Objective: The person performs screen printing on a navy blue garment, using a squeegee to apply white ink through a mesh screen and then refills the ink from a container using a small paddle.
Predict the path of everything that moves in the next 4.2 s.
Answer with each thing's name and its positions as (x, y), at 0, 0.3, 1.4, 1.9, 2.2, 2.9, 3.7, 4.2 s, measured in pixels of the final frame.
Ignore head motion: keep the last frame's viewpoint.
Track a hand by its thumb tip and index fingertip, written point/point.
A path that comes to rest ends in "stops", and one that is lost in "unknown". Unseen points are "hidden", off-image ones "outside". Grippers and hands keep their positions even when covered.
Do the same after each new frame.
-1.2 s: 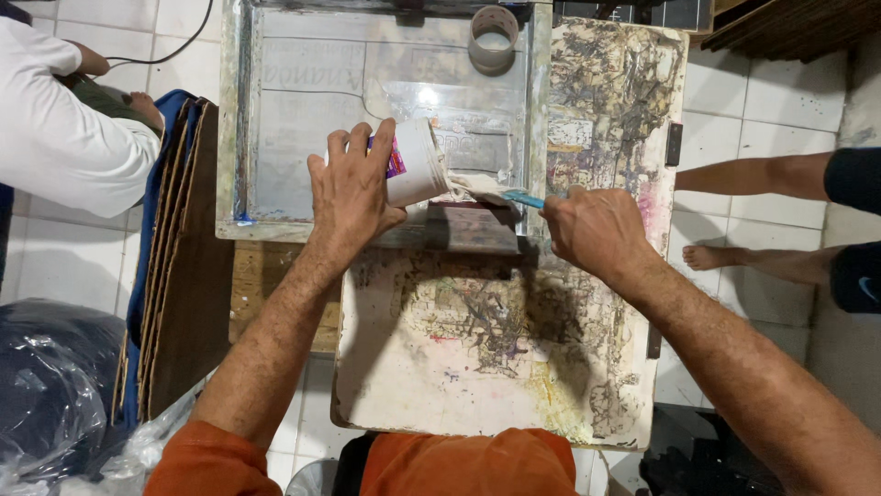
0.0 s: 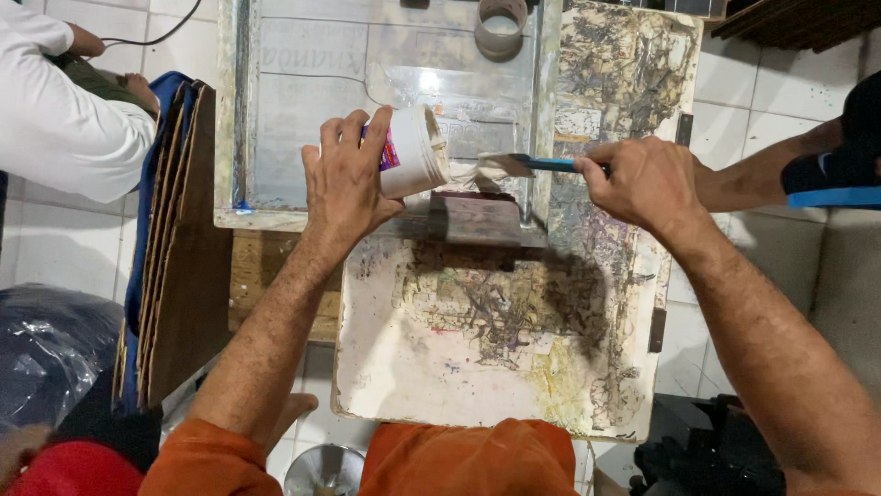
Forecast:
white plastic ink tub: (405, 153) (414, 150) (399, 146) (393, 146) (391, 152) (496, 197) (754, 251) (620, 226)
blue-handled spatula: (548, 164) (570, 166) (588, 158) (601, 153) (602, 161) (539, 181) (779, 196) (619, 200)
left hand: (389, 203)/(386, 108) (392, 198)/(399, 104) (381, 191)/(384, 108) (390, 197)/(367, 111) (390, 196)/(366, 117) (511, 227)/(469, 160) (780, 286)/(729, 197) (638, 233)/(624, 211)
right hand: (589, 161)/(592, 174) (621, 169)/(610, 180) (649, 175)/(636, 175) (660, 166)/(671, 209) (660, 174)/(641, 194) (582, 194)/(599, 213) (728, 298)/(729, 252) (621, 243)/(630, 224)

